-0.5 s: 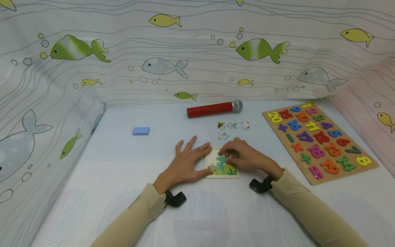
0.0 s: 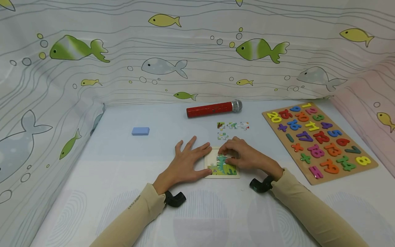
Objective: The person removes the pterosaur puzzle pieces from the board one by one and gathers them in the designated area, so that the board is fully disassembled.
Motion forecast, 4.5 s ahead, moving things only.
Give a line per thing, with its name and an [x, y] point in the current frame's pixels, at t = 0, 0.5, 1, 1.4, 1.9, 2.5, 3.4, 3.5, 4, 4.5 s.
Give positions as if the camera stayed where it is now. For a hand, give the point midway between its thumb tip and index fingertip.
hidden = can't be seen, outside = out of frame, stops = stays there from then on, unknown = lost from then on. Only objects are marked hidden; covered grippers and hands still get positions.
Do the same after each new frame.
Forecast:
teal cross-shaped puzzle piece: [221, 161] [220, 161] [221, 161] [222, 160] [228, 149] [236, 137] stops
right hand: [219, 159] [217, 162] [216, 163] [217, 161] [226, 147] [235, 139] [233, 138] [233, 138] [229, 152] [224, 164]

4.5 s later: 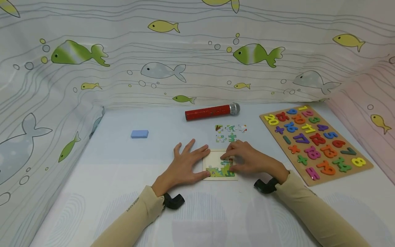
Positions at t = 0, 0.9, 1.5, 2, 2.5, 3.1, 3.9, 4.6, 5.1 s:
teal puzzle piece with red spot: [228, 163] [227, 162] [238, 151] [239, 152] [244, 141] [242, 139] stops
right hand: [222, 166] [222, 164] [238, 148] [234, 153] [239, 142] [238, 140] [226, 153] [213, 176] [213, 178]

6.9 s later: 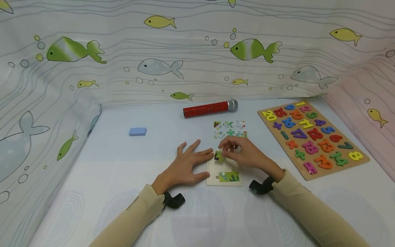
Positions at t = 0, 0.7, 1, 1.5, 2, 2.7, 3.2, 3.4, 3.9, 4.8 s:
lime green corner puzzle piece with dark patch: [219, 157] [220, 146] stops
left hand: [208, 164] [208, 167] [208, 167] [208, 167] [208, 167] [208, 167] [209, 168] [210, 172] [211, 175] [211, 175]
right hand: [218, 153] [217, 144] [215, 147] [214, 148] [217, 146] [223, 177] [221, 179] stops

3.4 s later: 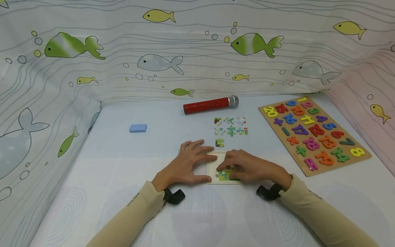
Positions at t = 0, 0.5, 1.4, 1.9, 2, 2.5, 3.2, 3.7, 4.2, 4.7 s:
green and teal edge puzzle piece: [223, 176] [224, 177] [223, 176] [224, 177] [224, 177] [227, 167] [234, 143] stops
right hand: [220, 176] [220, 177] [220, 176] [220, 177] [220, 178] [223, 163] [231, 139] [229, 140] [229, 144] [227, 144]

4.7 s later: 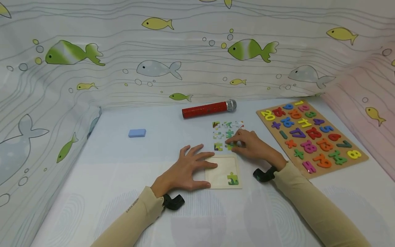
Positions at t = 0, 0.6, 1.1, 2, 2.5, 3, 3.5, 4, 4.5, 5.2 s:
green corner puzzle piece with leaf pattern: [233, 179] [233, 179] [233, 179] [233, 178] [233, 178] [239, 157] [246, 147] stops
right hand: [226, 147] [226, 167] [227, 182] [229, 184] [228, 183] [235, 160] [243, 149] stops

